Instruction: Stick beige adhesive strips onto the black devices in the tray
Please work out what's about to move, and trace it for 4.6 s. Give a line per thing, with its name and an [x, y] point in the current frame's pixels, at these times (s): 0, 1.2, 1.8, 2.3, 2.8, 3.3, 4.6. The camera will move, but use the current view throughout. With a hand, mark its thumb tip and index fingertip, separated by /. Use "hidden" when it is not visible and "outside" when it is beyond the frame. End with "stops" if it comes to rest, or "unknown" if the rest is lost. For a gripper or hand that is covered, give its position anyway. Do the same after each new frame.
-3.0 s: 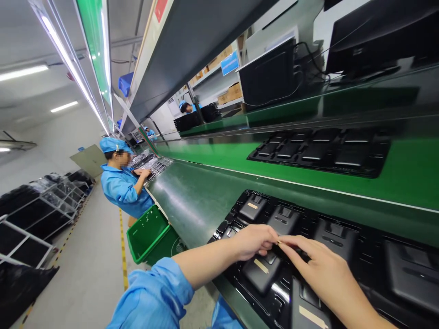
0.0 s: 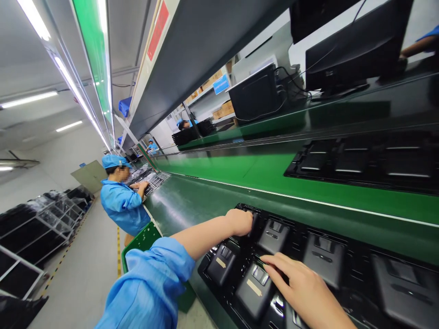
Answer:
beige adhesive backing strip: hidden hidden hidden hidden [248, 264] outside outside
left hand: [252, 226]/[248, 221] [247, 220]/[243, 222] [249, 225]/[247, 224] [244, 215]/[243, 220] [248, 255]/[241, 257] outside [324, 320]/outside
right hand: [269, 261]/[259, 263] [266, 263]/[259, 263] [265, 270]/[255, 261] [265, 269]/[256, 262] [261, 265]/[254, 256] outside outside

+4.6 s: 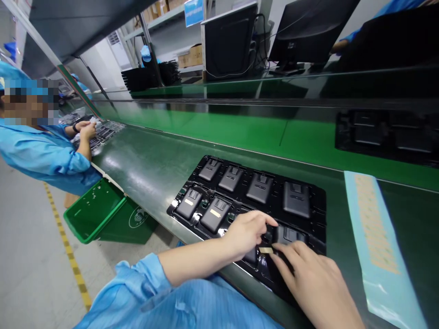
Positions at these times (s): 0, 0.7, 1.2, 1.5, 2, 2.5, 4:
left hand: [264, 219]/[273, 227] [279, 220]/[280, 231] [288, 241]/[283, 242] [285, 266]/[290, 259] [285, 268]/[291, 255] [286, 269]/[292, 254] [243, 246]/[234, 246]
right hand: [278, 253]/[273, 248] [284, 227]/[282, 233] [309, 250]/[316, 254] [297, 251]/[301, 259] [297, 256]/[301, 266] [297, 252]/[300, 262] [248, 237]/[250, 237]

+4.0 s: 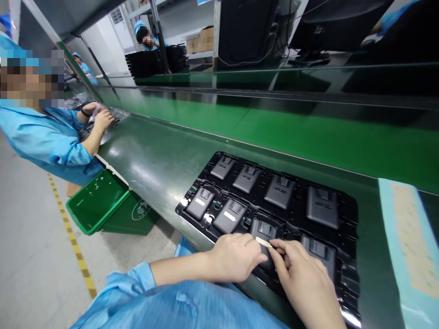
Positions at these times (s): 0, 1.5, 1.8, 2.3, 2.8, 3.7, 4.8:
left hand: [266, 258]/[251, 254] [265, 263]/[259, 259] [265, 262]/[253, 258] [282, 241]/[271, 249] [325, 270]/[312, 255] [273, 243]/[271, 240] [272, 247]/[262, 245]
right hand: [274, 249]/[271, 246] [273, 248]/[268, 246] [276, 253]/[274, 250] [304, 246]/[272, 235] [326, 244]/[307, 239] [287, 265]/[266, 260] [291, 274]/[264, 247]

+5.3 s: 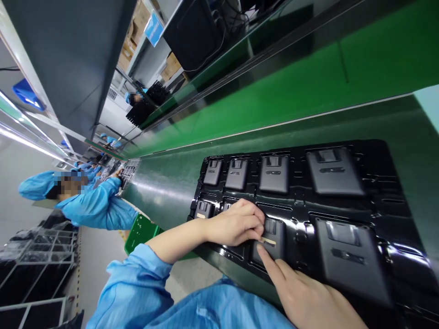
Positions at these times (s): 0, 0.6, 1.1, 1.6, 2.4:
left hand: [261, 239]/[255, 239] [271, 248]/[253, 238] [261, 241]/[258, 238] [259, 235]/[253, 235] [265, 240]/[257, 241]
right hand: [299, 277]/[260, 250] [298, 279]/[263, 262] [298, 281]/[262, 263] [295, 281]/[259, 254] [297, 282]/[263, 262]

